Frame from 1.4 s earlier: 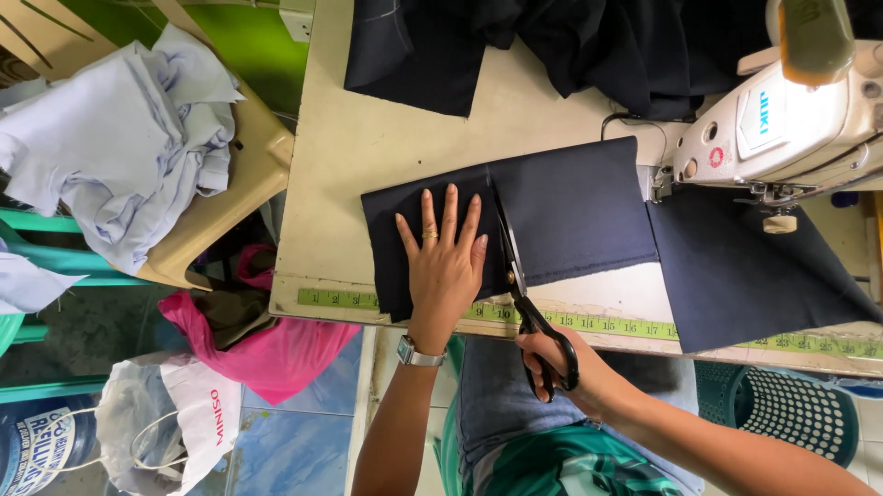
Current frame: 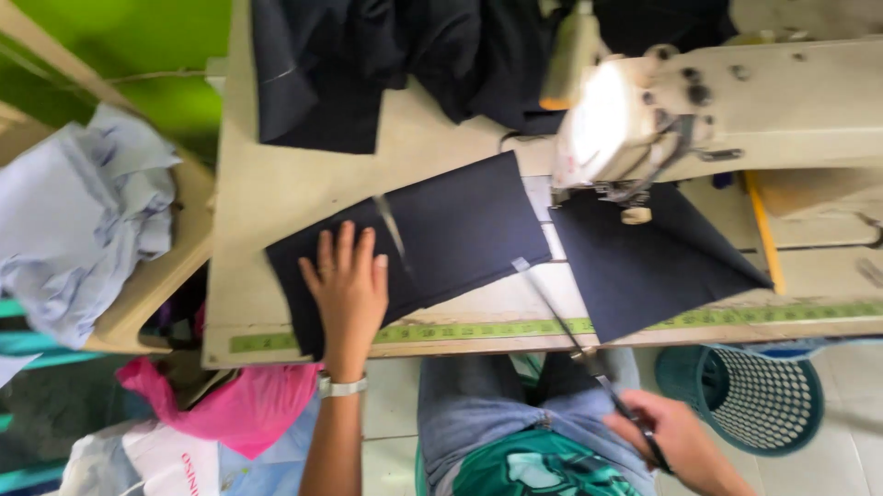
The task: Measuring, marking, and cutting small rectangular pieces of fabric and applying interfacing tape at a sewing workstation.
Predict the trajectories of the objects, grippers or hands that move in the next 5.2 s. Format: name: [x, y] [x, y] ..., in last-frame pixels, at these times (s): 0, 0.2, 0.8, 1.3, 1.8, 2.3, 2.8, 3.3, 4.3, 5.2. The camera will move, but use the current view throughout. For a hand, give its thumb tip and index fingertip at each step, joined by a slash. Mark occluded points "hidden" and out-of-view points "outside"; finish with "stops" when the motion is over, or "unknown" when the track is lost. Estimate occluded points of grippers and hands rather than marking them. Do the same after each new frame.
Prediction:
black tailor's scissors: [596, 369] [743, 307] hidden hidden hidden hidden hidden hidden hidden hidden
navy fabric rectangle with chalk mark: [331, 282] [347, 272] [347, 272] [347, 272] [347, 272] [347, 272] [356, 272] [433, 289] [527, 266] [544, 274]
long folded navy fabric piece: [466, 227] [480, 225] [502, 236] [656, 315] [675, 258] [628, 265] [514, 298] [358, 155] stops
wide navy fabric offcut: [646, 265] [646, 265] [646, 265] [646, 233] [729, 255] [672, 256] [529, 309] [316, 181] stops
left hand: [382, 259]/[370, 233] [419, 210]/[420, 195] [490, 241]/[475, 237] [694, 324]/[704, 308] [682, 275]/[638, 233] [451, 284]/[457, 261] [341, 235]/[319, 206] [411, 264]/[406, 254] [571, 279]/[571, 262] [442, 228]/[447, 229]
right hand: [607, 423]/[615, 430] [729, 356]/[746, 375] [715, 184]/[750, 173] [717, 221]/[718, 211] [740, 251]/[759, 257] [676, 251]/[697, 255] [519, 277]/[503, 240] [458, 239]/[438, 231] [589, 279]/[576, 265] [671, 265]/[664, 260]

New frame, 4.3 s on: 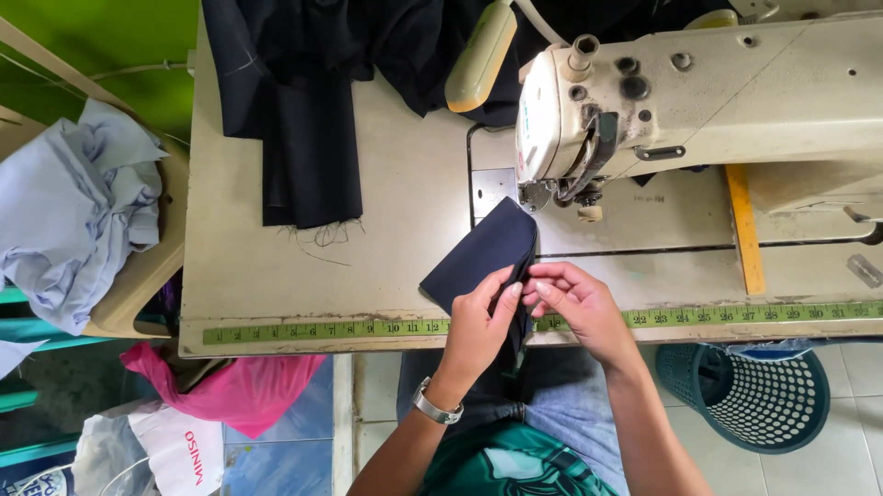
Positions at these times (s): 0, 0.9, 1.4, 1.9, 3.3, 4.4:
navy fabric rectangle with chalk mark: [486, 269] [507, 276] [513, 262] [510, 260] [467, 409] [544, 284]
navy fabric rectangle: hidden hidden hidden hidden [672, 225] [701, 214]
left hand: [516, 287]/[520, 269] [390, 233]/[398, 233] [420, 203]/[413, 204] [406, 193]/[376, 220] [440, 406]/[450, 384] [447, 355]/[448, 307]
right hand: [541, 286]/[530, 270] [634, 270]/[628, 264] [639, 250]/[644, 259] [638, 246]/[649, 265] [736, 179]/[741, 144] [570, 354]/[567, 319]

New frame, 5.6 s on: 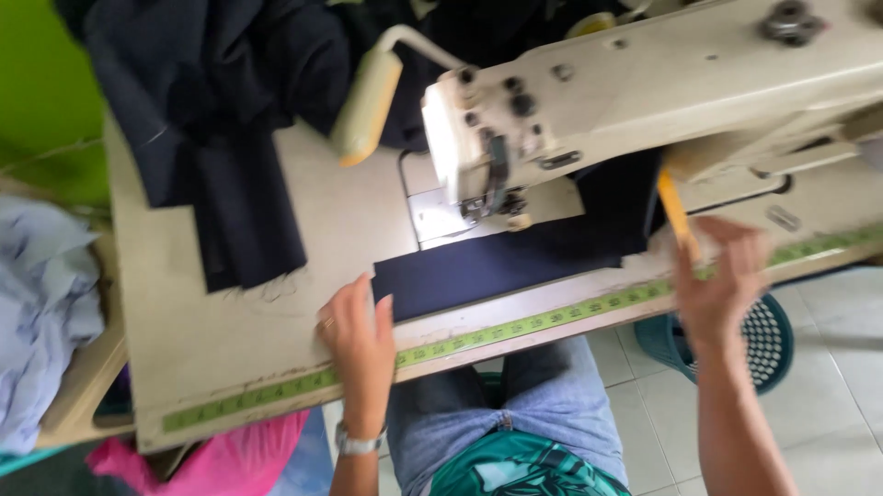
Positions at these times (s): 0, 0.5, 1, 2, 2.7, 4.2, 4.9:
roll of white interfacing tape: [873, 149] outside outside [593, 388] [587, 342] [611, 260] [611, 260]
strip of white interfacing tape: hidden hidden hidden hidden [456, 362] [331, 352] [250, 376]
left hand: [383, 300]/[368, 280] [382, 336]/[385, 320] [538, 356]/[554, 341] [546, 459]/[537, 399] [402, 401]/[401, 364] [261, 389]/[254, 363] [213, 411]/[203, 401]
right hand: [702, 235]/[708, 222] outside outside [620, 396]/[662, 369] [617, 359]/[629, 325] [389, 315]/[384, 311] [290, 364]/[291, 361]

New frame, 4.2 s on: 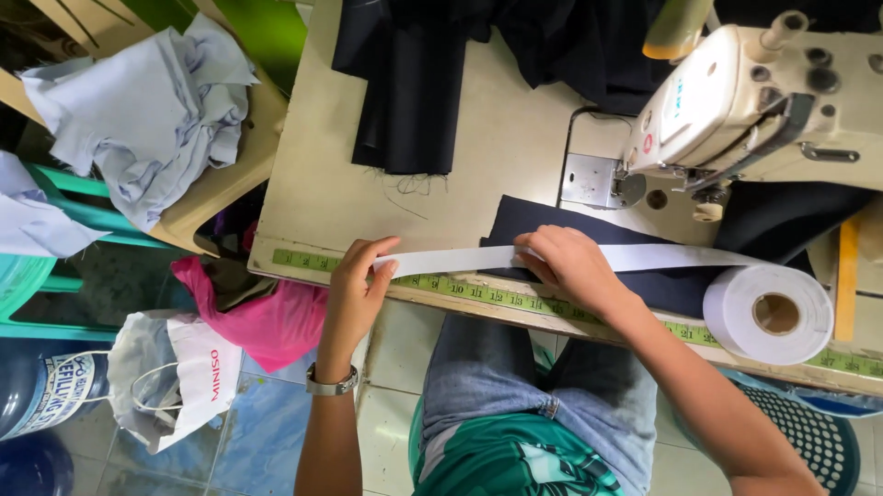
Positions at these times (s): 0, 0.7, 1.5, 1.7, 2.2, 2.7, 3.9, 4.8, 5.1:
roll of white interfacing tape: [770, 314] [770, 314] [770, 314] [770, 314] [770, 314] [770, 314] [770, 314] outside outside
strip of white interfacing tape: [462, 259] [381, 248] [358, 254] [357, 255] [356, 255] [354, 255] [461, 247] [843, 303] outside
left hand: [395, 261]/[398, 236] [338, 263]/[331, 251] [324, 270]/[310, 249] [324, 270]/[309, 249] [323, 269]/[309, 248] [316, 268]/[309, 249] [468, 277]/[460, 254] [751, 326]/[755, 312] [875, 289]/[877, 280]
right hand: [522, 252]/[520, 247] [419, 254]/[419, 252] [399, 265]/[391, 257] [399, 265]/[391, 257] [397, 265]/[389, 256] [399, 265]/[389, 256] [481, 272]/[469, 277] outside outside

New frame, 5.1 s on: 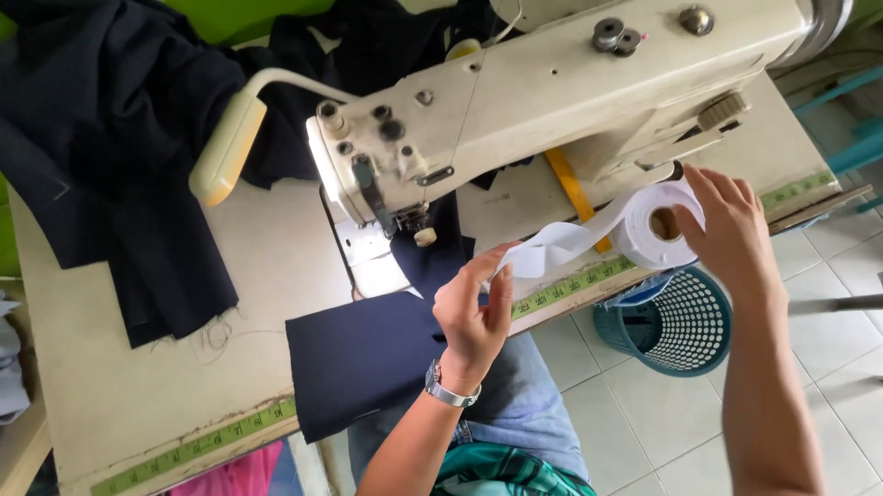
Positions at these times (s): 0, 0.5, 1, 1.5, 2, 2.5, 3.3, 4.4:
strip of white interfacing tape: [531, 258] [539, 247] [543, 226] [534, 243] [511, 227] [502, 230] [488, 257] [520, 338]
left hand: [503, 270]/[504, 260] [536, 234]/[545, 236] [497, 190]/[506, 183] [483, 220]/[497, 218] [441, 196]/[455, 184] [431, 205]/[453, 196] [421, 252]/[430, 257] [463, 283]/[486, 279]
right hand: [676, 208]/[681, 173] [537, 259]/[548, 225] [591, 249]/[575, 232] [560, 257]/[567, 219] [550, 241]/[555, 239] [549, 237]/[552, 237] [548, 251]/[550, 244] [573, 297]/[571, 285]

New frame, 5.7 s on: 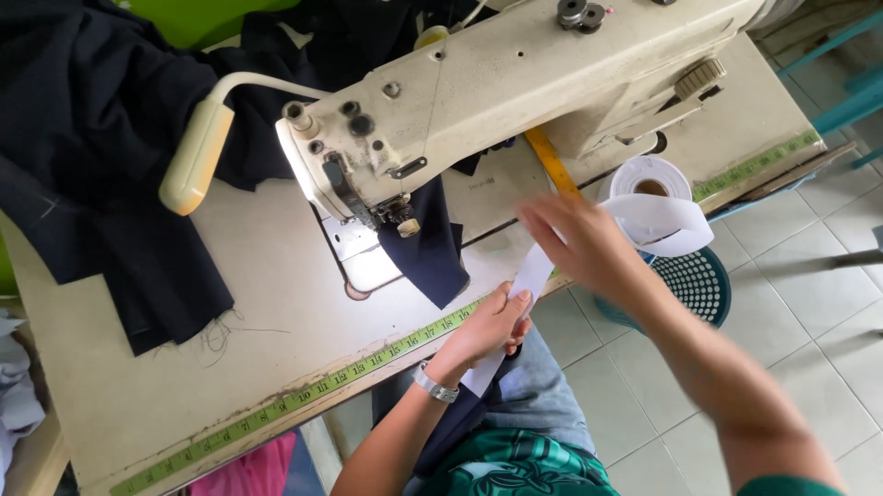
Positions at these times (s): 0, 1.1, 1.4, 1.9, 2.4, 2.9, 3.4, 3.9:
black tailor's scissors: hidden [605, 384] [587, 370] [579, 344] [486, 182] [497, 187] stops
roll of white interfacing tape: [650, 196] [650, 196] [650, 196] [650, 196] [650, 196] [649, 195] [757, 137] [721, 103]
strip of white interfacing tape: [508, 320] [471, 316] [471, 329] [462, 309] [423, 423] [454, 386] [463, 380] [411, 389]
left hand: [526, 291]/[515, 287] [496, 284]/[494, 299] [498, 295]/[490, 319] [479, 285]/[467, 303] [444, 426]/[431, 425] [466, 389]/[455, 403] [474, 382]/[464, 397] [422, 390]/[418, 410]
right hand: [521, 223]/[520, 228] [632, 452]/[631, 457] [615, 432]/[619, 432] [593, 395]/[609, 399] [488, 212]/[505, 185] [640, 191]/[694, 146] [759, 136]/[795, 108] unknown

